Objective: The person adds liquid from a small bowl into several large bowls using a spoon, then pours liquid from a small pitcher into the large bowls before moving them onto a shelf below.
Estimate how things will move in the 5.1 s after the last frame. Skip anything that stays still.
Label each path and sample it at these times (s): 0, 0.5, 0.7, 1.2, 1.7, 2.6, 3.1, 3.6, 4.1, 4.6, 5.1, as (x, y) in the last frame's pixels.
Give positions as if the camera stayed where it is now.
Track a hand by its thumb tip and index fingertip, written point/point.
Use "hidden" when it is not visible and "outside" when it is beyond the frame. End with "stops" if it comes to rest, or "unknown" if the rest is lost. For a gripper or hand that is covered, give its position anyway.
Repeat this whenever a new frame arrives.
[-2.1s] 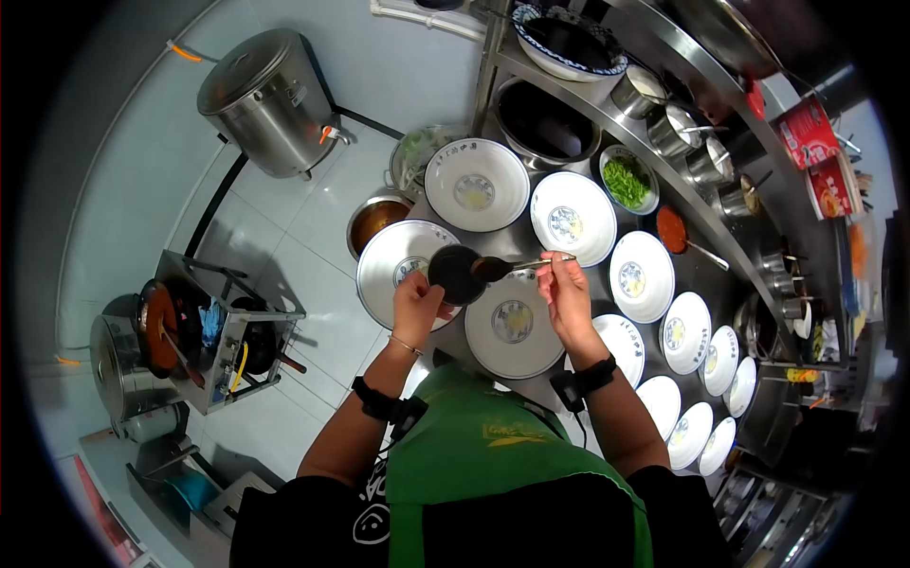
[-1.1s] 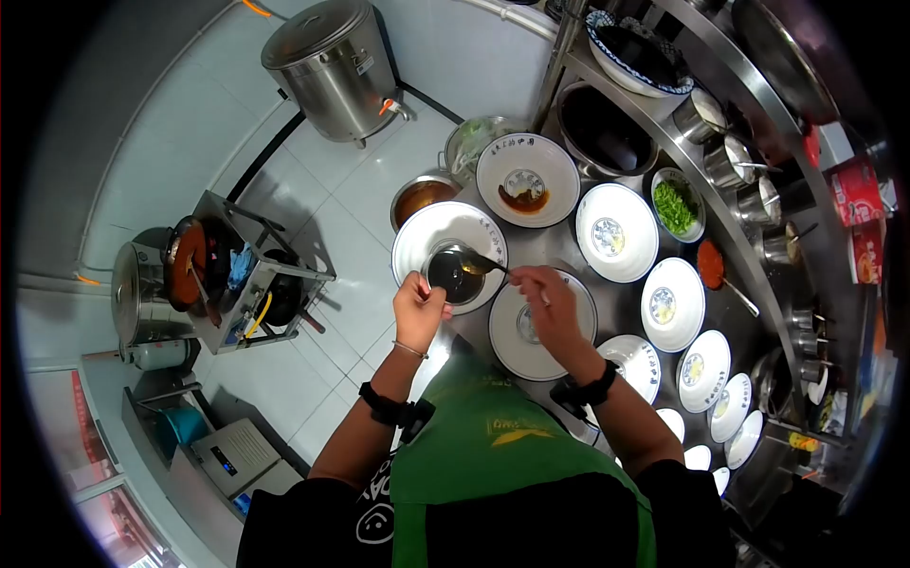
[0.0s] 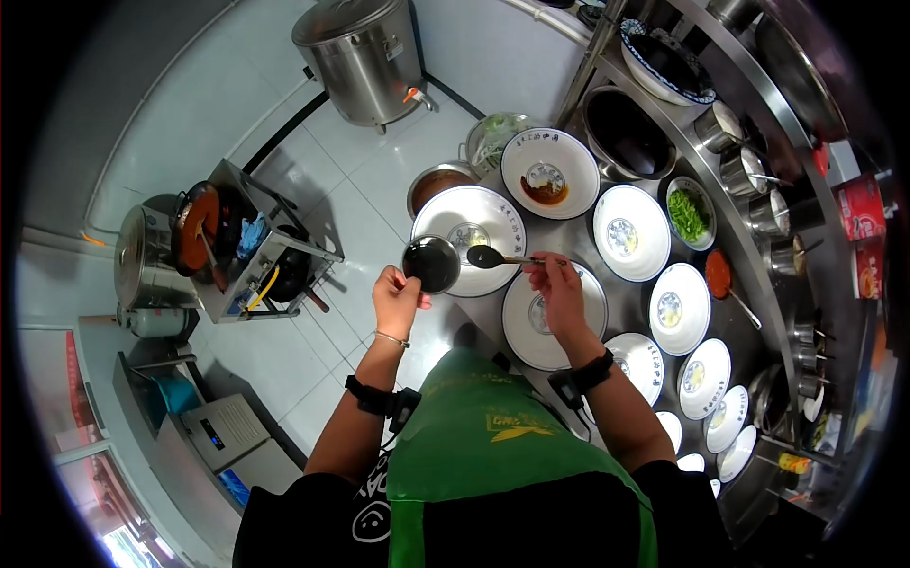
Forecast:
small steel cup of thin brown sauce: (431, 264) (432, 264) (456, 266) (482, 274) (493, 268) (557, 297) (558, 294) (561, 283) (568, 281) (594, 292) (597, 301)
long metal spoon: (510, 260) (514, 245) (496, 260) (513, 286) (567, 303) (590, 318) (593, 314) (631, 299) (664, 267) (621, 315) (624, 328)
left hand: (414, 274)/(406, 280) (417, 273)/(409, 279) (439, 273)/(428, 278) (463, 280)/(452, 284) (475, 276)/(465, 280) (537, 298)/(527, 297) (538, 294)/(528, 294) (542, 284)/(531, 283) (549, 283)/(541, 281) (573, 291)/(566, 289) (577, 299)/(570, 298)
right hand: (551, 255)/(537, 253) (557, 247)/(544, 242) (535, 270)/(524, 261) (554, 283)/(538, 280) (608, 309)/(594, 302) (605, 329)/(599, 319) (628, 325)/(615, 316) (662, 310)/(651, 303) (680, 282)/(675, 273) (635, 325)/(629, 315) (656, 340)/(644, 331)

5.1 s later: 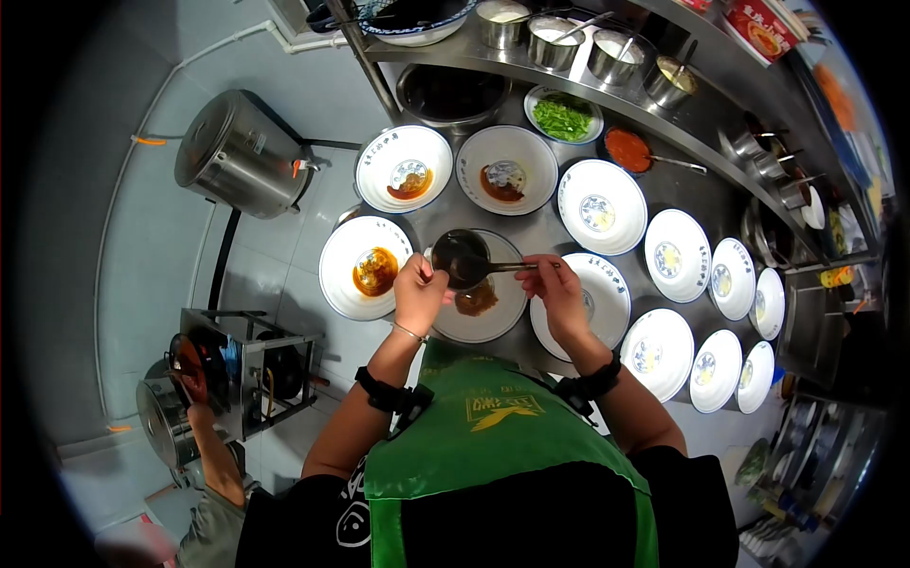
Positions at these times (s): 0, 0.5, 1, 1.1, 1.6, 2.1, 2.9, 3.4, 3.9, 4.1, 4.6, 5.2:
small steel cup of thin brown sauce: (461, 258) (480, 260) (484, 262) (491, 263) (507, 269) (506, 269) (536, 277) (562, 302) (561, 325) (558, 338) (591, 357) (653, 350)
long metal spoon: (502, 267) (592, 240) (635, 232) (624, 232) (538, 276) (547, 282) (613, 319) (615, 323) (595, 342) (600, 355) (634, 380) (702, 373)
left hand: (441, 268)/(430, 272) (460, 269)/(446, 271) (465, 271)/(452, 273) (470, 270)/(457, 272) (484, 274)/(473, 276) (486, 275)/(470, 277) (515, 280)/(504, 282) (542, 302)/(531, 304) (541, 327)/(529, 330) (538, 340)/(525, 345) (574, 359)/(563, 363) (639, 353)/(635, 356)
right hand: (545, 258)/(528, 257) (631, 246)/(618, 242) (660, 244)/(651, 237) (661, 248)/(649, 241) (561, 282)/(551, 274) (588, 281)/(572, 277) (636, 326)/(626, 320) (635, 344)/(632, 335) (626, 341)/(611, 337) (635, 358)/(620, 353) (668, 391)/(657, 385) (706, 389)/(707, 382)

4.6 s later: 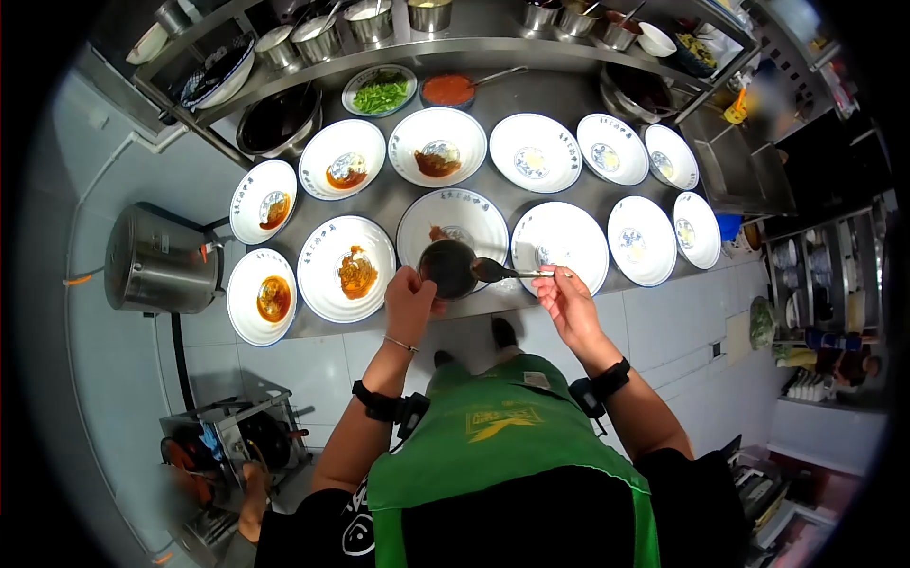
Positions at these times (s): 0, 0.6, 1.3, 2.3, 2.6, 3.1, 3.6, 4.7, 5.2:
small steel cup of thin brown sauce: (448, 268) (525, 237) (571, 224) (534, 221) (539, 218) (569, 218) (579, 222) (626, 229) (614, 227)
long metal spoon: (515, 273) (601, 235) (600, 226) (579, 168) (599, 144) (600, 218) (623, 232) (662, 232) (642, 240)
left hand: (431, 278)/(420, 286) (510, 246)/(504, 250) (556, 229)/(550, 233) (519, 230)/(511, 235) (524, 227)/(516, 231) (554, 223)/(546, 227) (563, 227)/(557, 229) (610, 230)/(604, 230) (597, 226)/(587, 227)
right hand: (561, 266)/(544, 266) (618, 251)/(613, 243) (623, 216)/(610, 220) (600, 164)/(589, 165) (622, 157)/(613, 150) (620, 218)/(610, 214) (659, 228)/(644, 227) (677, 250)/(672, 243) (671, 239)/(658, 239)

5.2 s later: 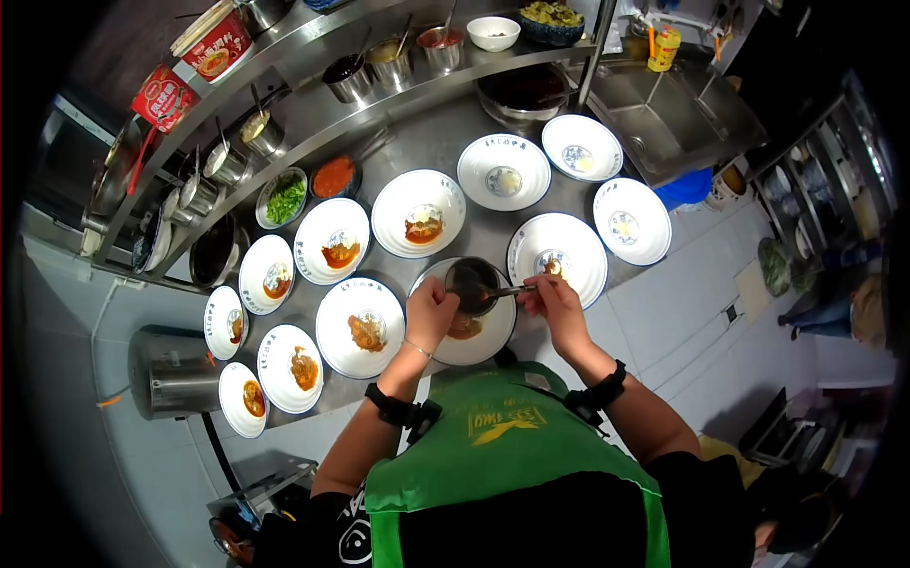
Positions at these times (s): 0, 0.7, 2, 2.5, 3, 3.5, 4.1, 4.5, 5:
small steel cup of thin brown sauce: (472, 285) (459, 238) (473, 265) (521, 273) (603, 258) (634, 228) (628, 211) (635, 214) (616, 221)
long metal spoon: (503, 291) (514, 198) (501, 266) (557, 282) (630, 264) (661, 236) (675, 225) (676, 215) (635, 232)
left hand: (451, 292)/(437, 298) (441, 248)/(434, 254) (453, 272)/(443, 278) (502, 276)/(491, 281) (585, 258)/(576, 261) (619, 231)/(615, 231) (616, 213)/(613, 213) (625, 216)/(619, 218) (597, 223)/(594, 225)
right hand: (543, 276)/(528, 280) (558, 181)/(544, 187) (524, 254)/(513, 258) (599, 276)/(582, 277) (645, 270)/(640, 263) (688, 235)/(676, 236) (694, 229)/(684, 228) (702, 219)/(692, 216) (654, 229)/(642, 229)

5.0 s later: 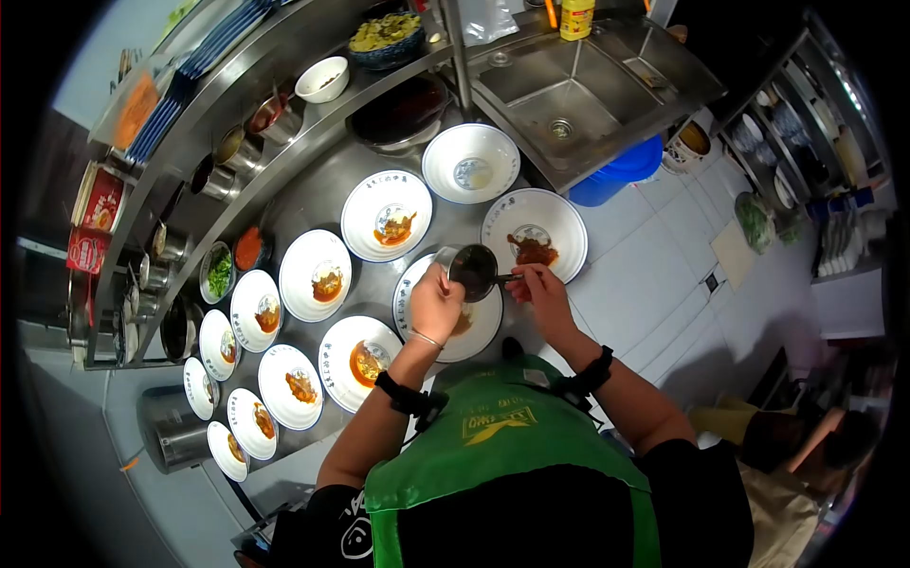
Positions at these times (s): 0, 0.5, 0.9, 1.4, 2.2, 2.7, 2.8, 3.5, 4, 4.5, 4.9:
small steel cup of thin brown sauce: (473, 271) (435, 254) (425, 207) (416, 205) (418, 220) (366, 257) (362, 262) (363, 273) (384, 280) (395, 285) (367, 291)
long metal spoon: (503, 277) (477, 249) (487, 166) (483, 143) (450, 210) (418, 194) (415, 192) (460, 262) (462, 266) (457, 252) (453, 264)
left hand: (451, 278)/(443, 285) (424, 263)/(412, 270) (414, 223)/(406, 228) (409, 223)/(403, 232) (410, 233)/(403, 243) (362, 271)/(358, 281) (357, 279)/(353, 285) (359, 285)/(354, 295) (376, 292)/(370, 298) (386, 297)/(379, 303) (362, 301)/(356, 310)
right hand: (528, 268)/(515, 270) (517, 230)/(502, 233) (523, 148)/(510, 153) (503, 147)/(497, 144) (479, 187)/(469, 195) (440, 171)/(433, 180) (442, 169)/(433, 177) (486, 241)/(478, 247) (504, 236)/(490, 244) (497, 221)/(485, 229) (486, 233)/(476, 242)

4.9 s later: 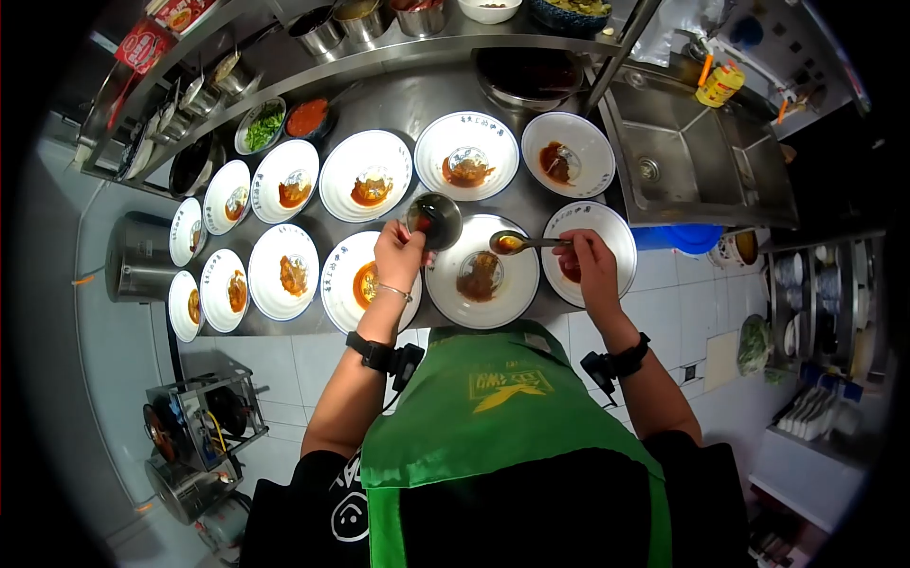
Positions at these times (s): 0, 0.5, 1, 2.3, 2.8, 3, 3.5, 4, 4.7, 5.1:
small steel cup of thin brown sauce: (432, 222) (331, 244) (297, 285) (392, 162) (266, 67) (267, 54) stops
long metal spoon: (532, 243) (500, 256) (396, 259) (407, 165) hidden hidden hidden (270, 36) stops
steel cup of thick black sauce: (318, 31) (318, 31) (318, 31) (318, 31) (318, 31) (318, 31) (303, 39) (338, 205) (271, 306) (227, 313)
thin sauce-stained metal spoon: (334, 4) (334, 4) (334, 4) (334, 4) (334, 4) (334, 4) (317, 10) (343, 185) (287, 283) (232, 292)
left hand: (418, 229)/(408, 234) (316, 256)/(309, 264) (286, 302)/(282, 307) (367, 173)/(361, 177) (254, 63)/(258, 67) (252, 52)/(260, 58) (291, 43)/(286, 46) (321, 219)/(311, 224) (265, 322)/(258, 328) (224, 327)/(220, 332)
right hand: (579, 233)/(563, 235) (546, 237)/(532, 240) (432, 236)/(419, 241) (507, 205)/(501, 193) (563, 246)/(555, 247) (570, 253)/(562, 254) (550, 249)/(544, 246) (354, 186)/(350, 175) (309, 257)/(303, 264) (243, 267)/(242, 273)

